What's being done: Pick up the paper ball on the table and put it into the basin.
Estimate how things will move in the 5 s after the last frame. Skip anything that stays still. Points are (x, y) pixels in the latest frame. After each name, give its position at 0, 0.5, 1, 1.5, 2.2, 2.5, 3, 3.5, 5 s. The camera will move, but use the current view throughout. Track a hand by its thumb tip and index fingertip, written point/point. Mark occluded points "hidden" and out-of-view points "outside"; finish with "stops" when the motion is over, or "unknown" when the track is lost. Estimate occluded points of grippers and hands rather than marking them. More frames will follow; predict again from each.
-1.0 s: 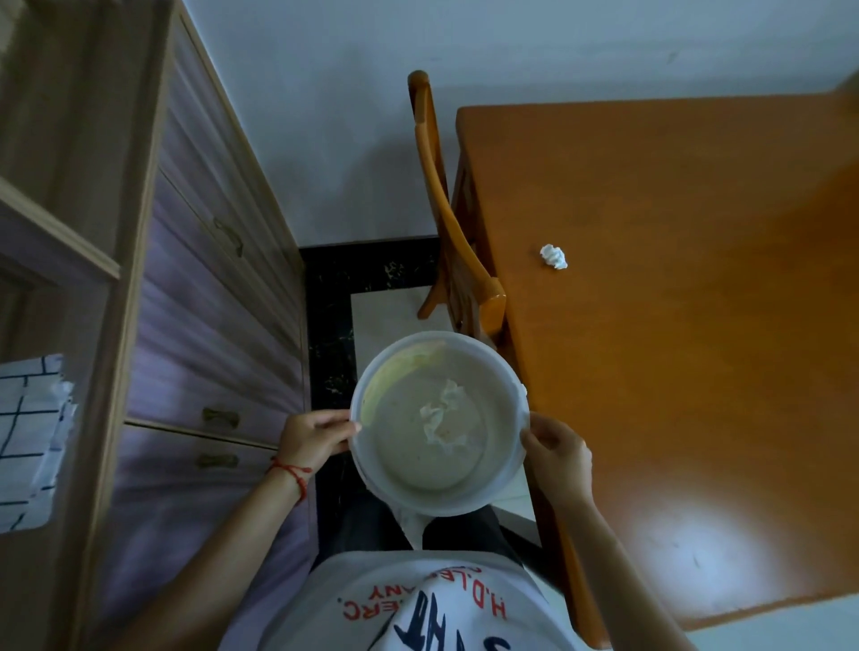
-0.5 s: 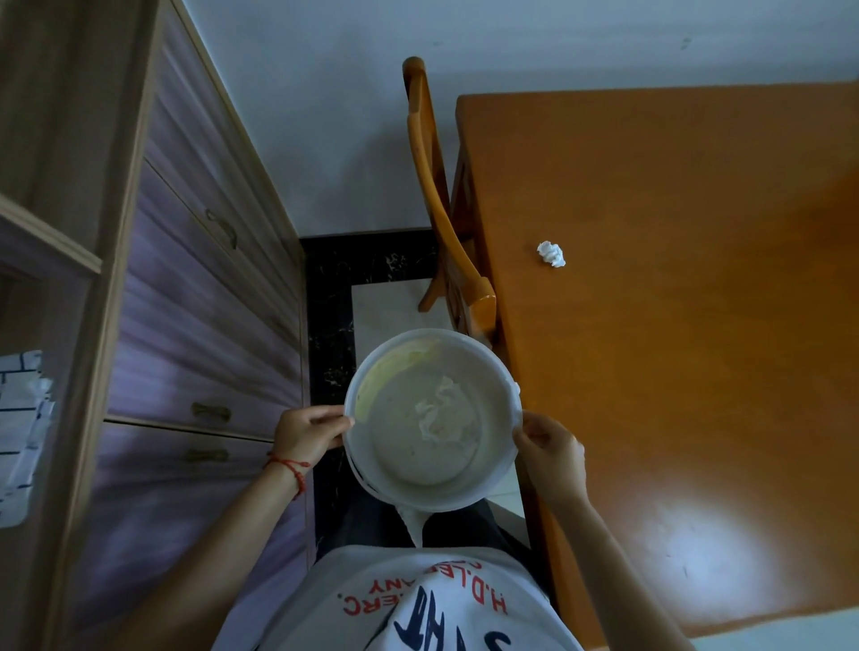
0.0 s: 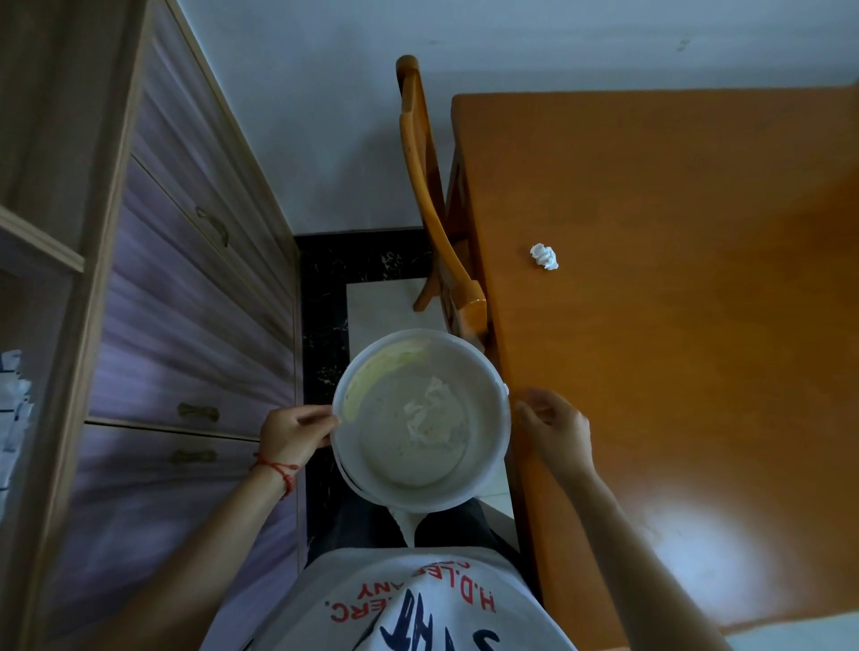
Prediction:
translucent white plastic basin: (421, 420) (421, 415) (424, 417) (421, 419) (410, 434) (395, 450) (399, 539) outside outside
crumpled white paper ball: (544, 256) (544, 256) (538, 273) (481, 359) (443, 446) stops
left hand: (339, 420)/(339, 408) (337, 416)/(346, 402) (337, 418)/(349, 409) (338, 423)/(348, 408) (323, 435)/(330, 421) (307, 454)/(309, 439) (301, 564)/(306, 559) outside outside
right hand: (518, 402)/(518, 389) (541, 267)/(558, 248) (539, 272)/(540, 263) (480, 359)/(484, 356) (505, 417)/(514, 402) (482, 442)/(483, 425) (493, 510)/(490, 488) outside/(493, 650) outside

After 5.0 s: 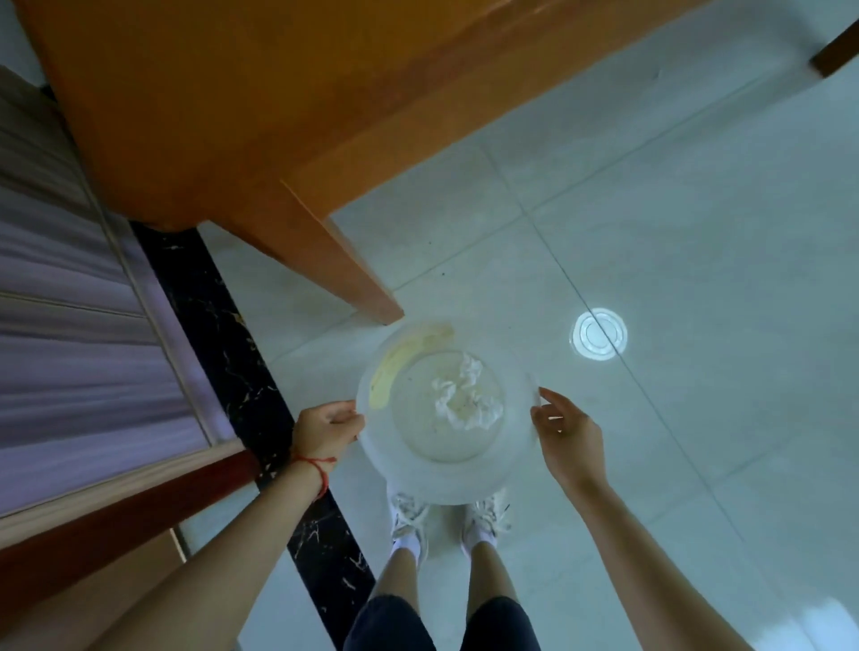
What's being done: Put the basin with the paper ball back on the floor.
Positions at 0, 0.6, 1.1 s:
translucent white plastic basin: (447, 409) (443, 364) (439, 351)
left hand: (363, 419)/(362, 405) (389, 364)/(382, 355) (391, 359)/(381, 348)
right hand: (536, 408)/(534, 390) (498, 371)/(500, 360) (489, 358)/(493, 349)

